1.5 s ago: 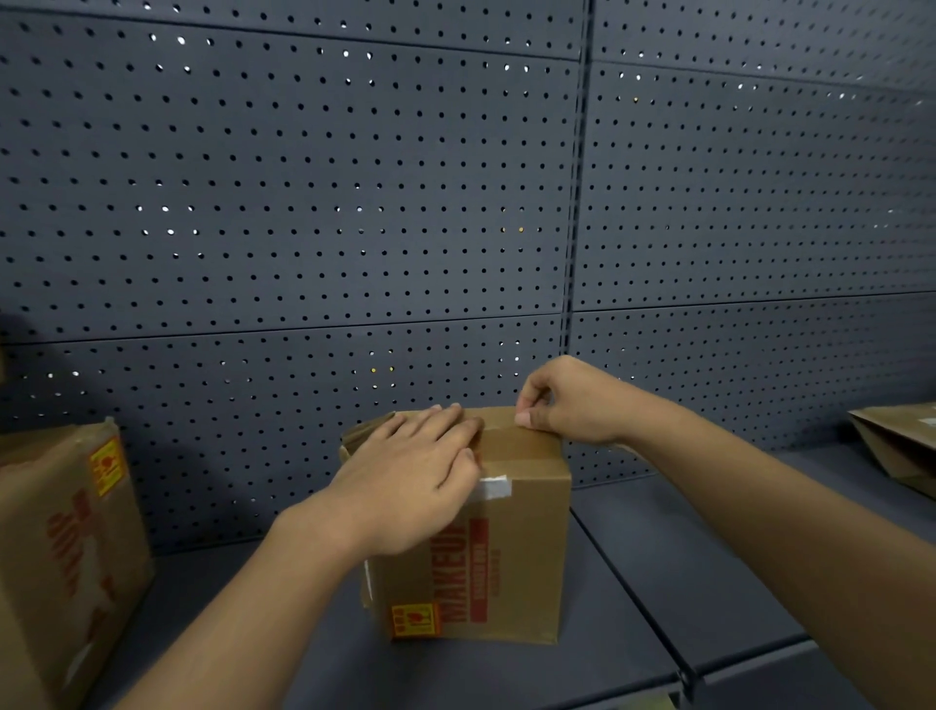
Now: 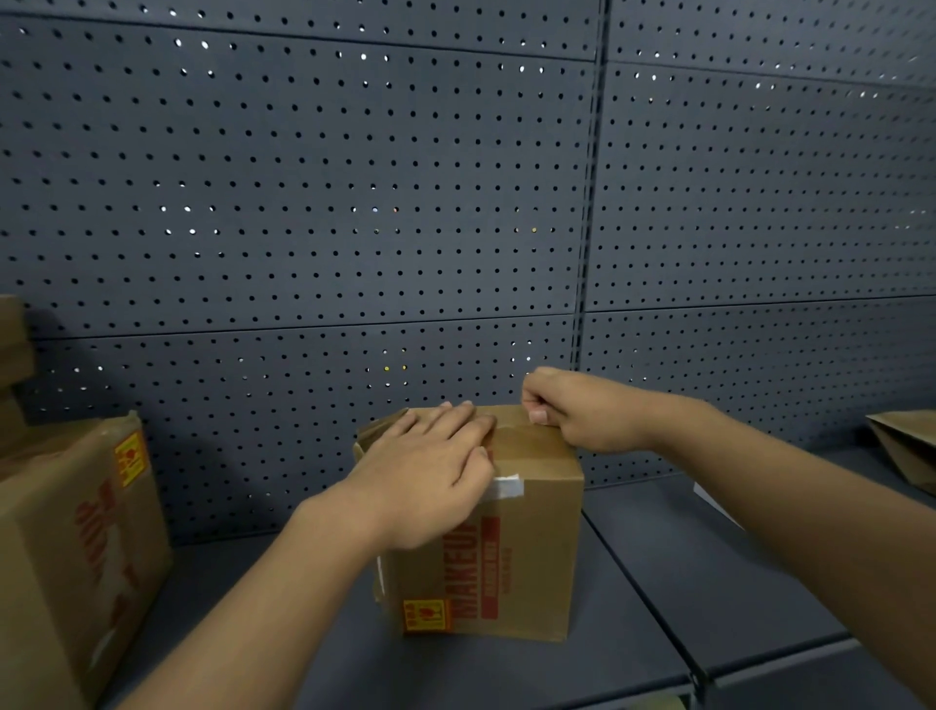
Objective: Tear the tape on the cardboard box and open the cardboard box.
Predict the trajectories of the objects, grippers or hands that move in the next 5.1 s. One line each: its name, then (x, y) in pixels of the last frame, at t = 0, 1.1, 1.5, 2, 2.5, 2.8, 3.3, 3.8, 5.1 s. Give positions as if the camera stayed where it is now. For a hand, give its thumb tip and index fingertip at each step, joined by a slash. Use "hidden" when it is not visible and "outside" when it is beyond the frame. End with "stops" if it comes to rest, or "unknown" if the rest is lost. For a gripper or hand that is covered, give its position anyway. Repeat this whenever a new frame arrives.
left hand: (485, 442)/(492, 402) (487, 442)/(504, 399) (535, 476)/(498, 400) (541, 499)/(499, 405) (543, 498)/(501, 407) (543, 512)/(493, 404) (550, 512)/(493, 403) (548, 516)/(492, 412) (538, 509)/(490, 404)
right hand: (548, 410)/(546, 418) (527, 426)/(531, 418) (527, 415)/(542, 420) (530, 413)/(540, 427) (507, 426)/(551, 430) (509, 434)/(543, 430) (495, 433)/(539, 407) (498, 437)/(536, 430) (524, 408)/(529, 420)

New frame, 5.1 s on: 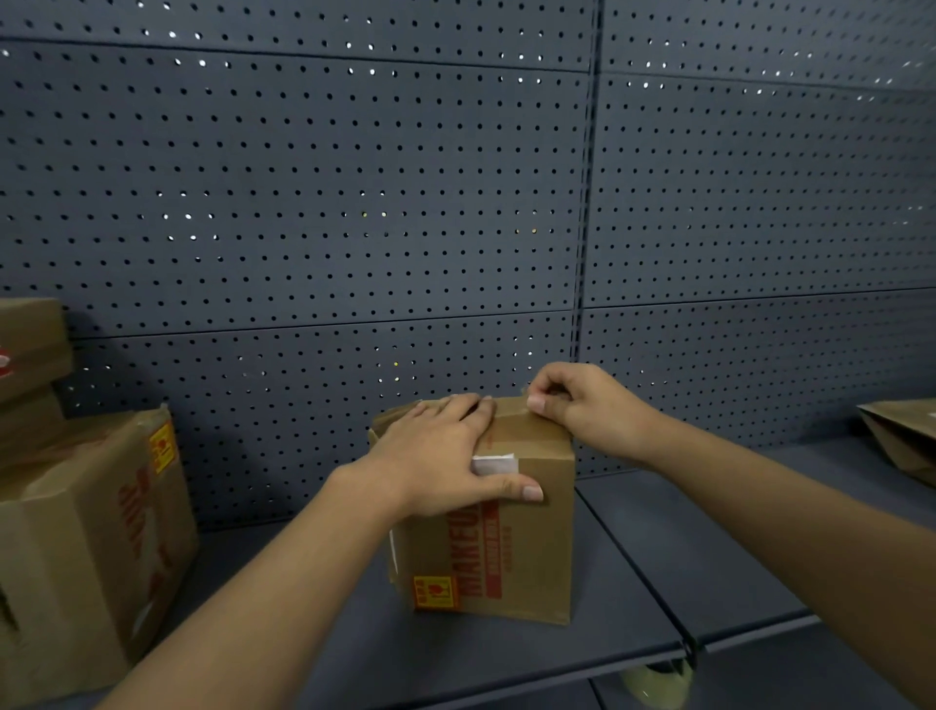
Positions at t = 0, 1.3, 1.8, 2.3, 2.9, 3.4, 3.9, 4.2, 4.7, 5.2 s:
brown cardboard box with red MAKEUP print: (480, 517) (485, 519) (459, 525) (463, 520) stops
left hand: (539, 487)/(494, 394) (527, 484)/(513, 398) (551, 443)/(526, 396) (531, 434)/(532, 401) (528, 429)/(534, 399) (527, 429)/(533, 398) (527, 428)/(533, 399) (537, 431)/(532, 401) (559, 418)/(534, 417) (543, 423)/(531, 415)
right hand: (526, 397)/(530, 408) (556, 409)/(557, 440) (531, 421)/(539, 446) (541, 430)/(540, 459) (544, 439)/(551, 465) (539, 446)/(553, 468) (542, 460)/(555, 475) (546, 457)/(554, 477) (554, 407)/(529, 473) (541, 462)/(555, 490)

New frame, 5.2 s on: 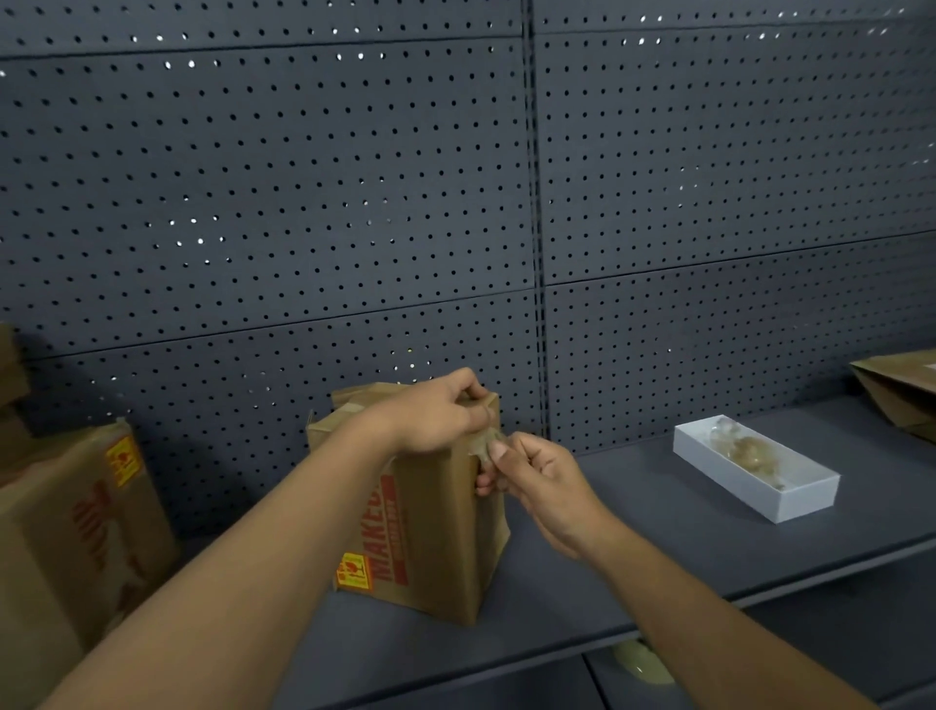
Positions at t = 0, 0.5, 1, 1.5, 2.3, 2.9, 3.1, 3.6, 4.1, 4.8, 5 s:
brown cardboard box with red MAKEUP print: (421, 507) (418, 509) (416, 506) (416, 508) (418, 515) (448, 477) (439, 515) (435, 520) (445, 518) (442, 511) (414, 513)
strip of packing tape: (487, 447) (489, 454) (493, 463) (496, 513) (504, 475) (428, 370) (422, 403) (423, 437) (427, 435) (458, 420) (432, 424)
left hand: (495, 407)/(486, 399) (498, 414)/(487, 407) (497, 411)/(489, 404) (495, 408)/(490, 402) (491, 508)/(501, 398) (391, 397)/(399, 360) (402, 437)/(391, 408) (408, 532)/(410, 408) (414, 514)/(420, 409) (405, 513)/(418, 411) (370, 520)/(407, 410)
right hand: (495, 447)/(509, 475) (498, 461)/(505, 495) (500, 475)/(507, 509) (506, 521)/(512, 551) (508, 421)/(478, 448) (405, 347)/(403, 328) (407, 374)/(398, 363) (406, 402)/(397, 402) (430, 405)/(437, 419) (524, 389)/(530, 408) (436, 354)/(496, 403)

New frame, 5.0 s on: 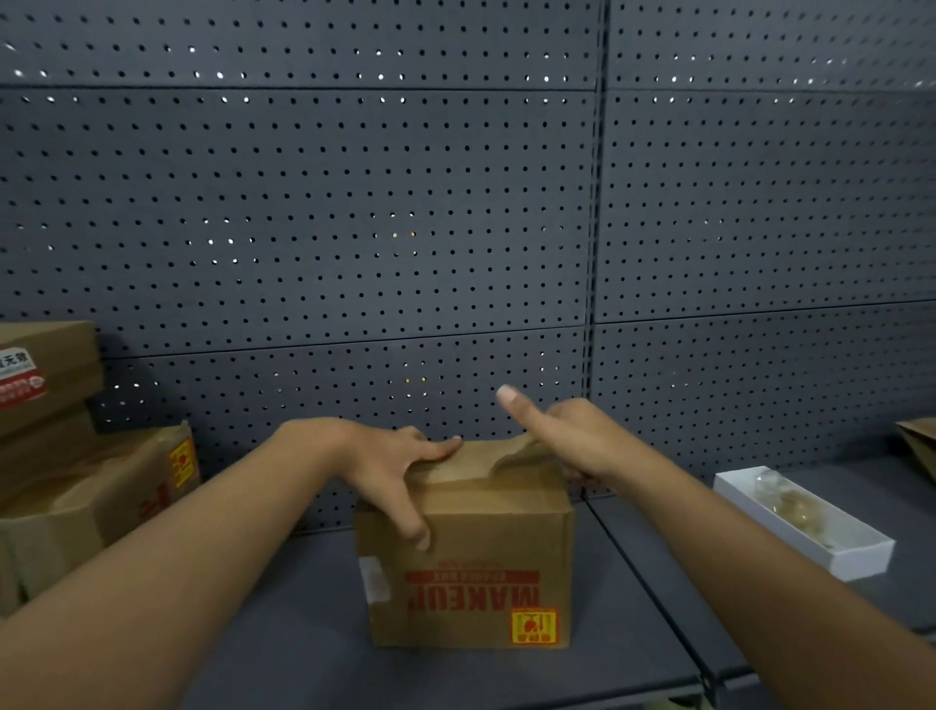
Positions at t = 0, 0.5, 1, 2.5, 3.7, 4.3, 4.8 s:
brown cardboard box with red MAKEUP print: (465, 542) (421, 547) (419, 549) (427, 548) stops
strip of packing tape: (494, 455) (478, 465) (503, 461) (523, 481) (527, 509) (524, 513) (522, 515)
left hand: (426, 545)/(459, 437) (501, 483)/(464, 427) (509, 491)/(463, 434) (537, 507)/(487, 438) (532, 497)/(513, 439) stops
right hand: (504, 387)/(556, 439) (478, 465)/(483, 466) (535, 467)/(555, 458) (503, 475)/(534, 468) (525, 497)/(541, 505) (527, 512)/(528, 511) (525, 522)/(528, 514)

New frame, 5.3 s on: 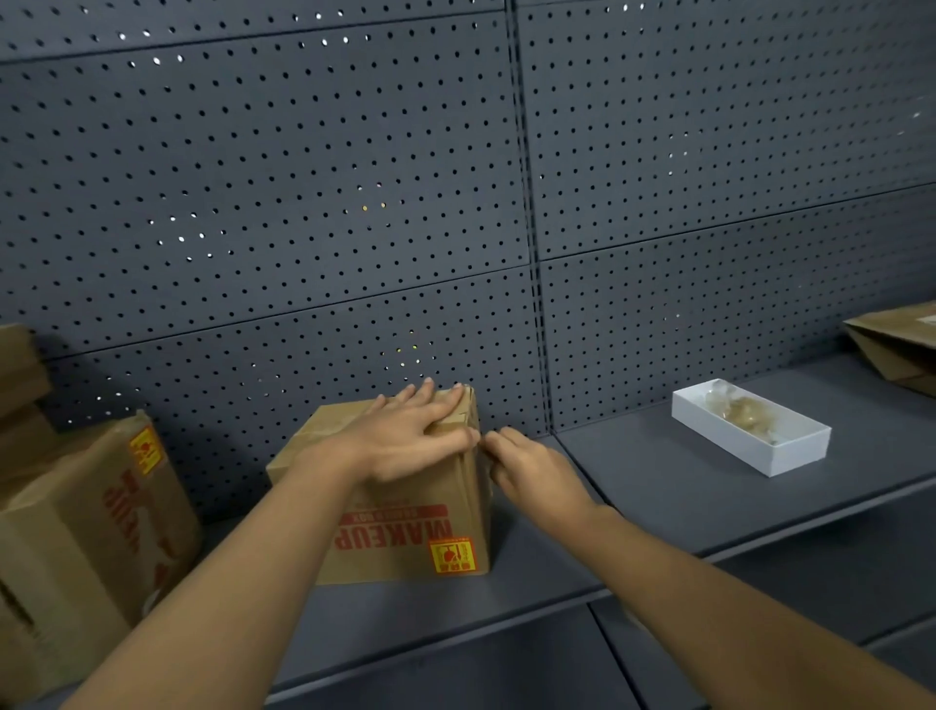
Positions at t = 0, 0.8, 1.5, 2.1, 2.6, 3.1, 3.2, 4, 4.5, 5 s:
strip of packing tape: (484, 454) (481, 450) (506, 467) (508, 436) (483, 376) (511, 356) (534, 349) (746, 392) (743, 418) hidden
small white rectangular tray: (750, 427) (750, 427) (750, 427) (750, 427) (750, 427) (750, 427) (750, 427) (750, 427) (742, 424) (682, 437)
left hand: (478, 432)/(465, 383) (475, 430)/(464, 383) (474, 429)/(463, 382) (457, 397)/(458, 378) (446, 402)/(453, 392) (479, 393)/(477, 404) (495, 387)/(496, 393) (522, 415)/(495, 398) (520, 417)/(495, 407) (495, 401)/(479, 371)
right hand: (497, 465)/(488, 454) (477, 426)/(497, 449) (503, 459)/(510, 444) (509, 396)/(501, 428) (494, 375)/(490, 353) (521, 350)/(524, 337) (549, 336)/(550, 336) (749, 383)/(754, 382) (769, 418)/(768, 419) (653, 431)/(691, 414)

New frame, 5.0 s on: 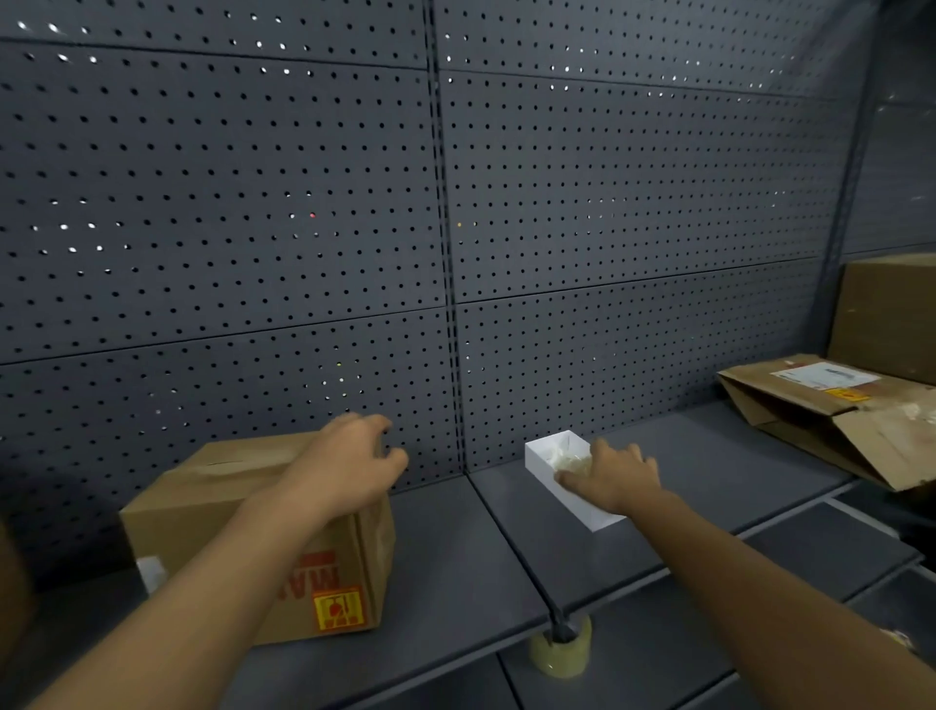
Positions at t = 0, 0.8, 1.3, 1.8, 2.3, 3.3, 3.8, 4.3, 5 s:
brown cardboard box with red MAKEUP print: (266, 539) (273, 543) (259, 550) (250, 553) (264, 540) (297, 519) (291, 519) (271, 518) (282, 503)
small white rectangular tray: (579, 480) (510, 510) (508, 514) (409, 540) stops
left hand: (400, 445)/(387, 412) (327, 444)/(325, 429) (309, 471)/(307, 450) (313, 527)/(287, 446) (301, 504)/(273, 456) (339, 483)/(339, 456) (288, 508)/(296, 484) (230, 504)/(254, 458) (199, 489)/(220, 424)
right hand: (557, 472)/(592, 455) (492, 491)/(534, 456) (482, 469)/(506, 462) (341, 439)/(326, 441) (334, 461)/(328, 429) (314, 437)/(314, 431) (321, 421)/(343, 417) (359, 409)/(371, 422) (367, 393)/(360, 383)

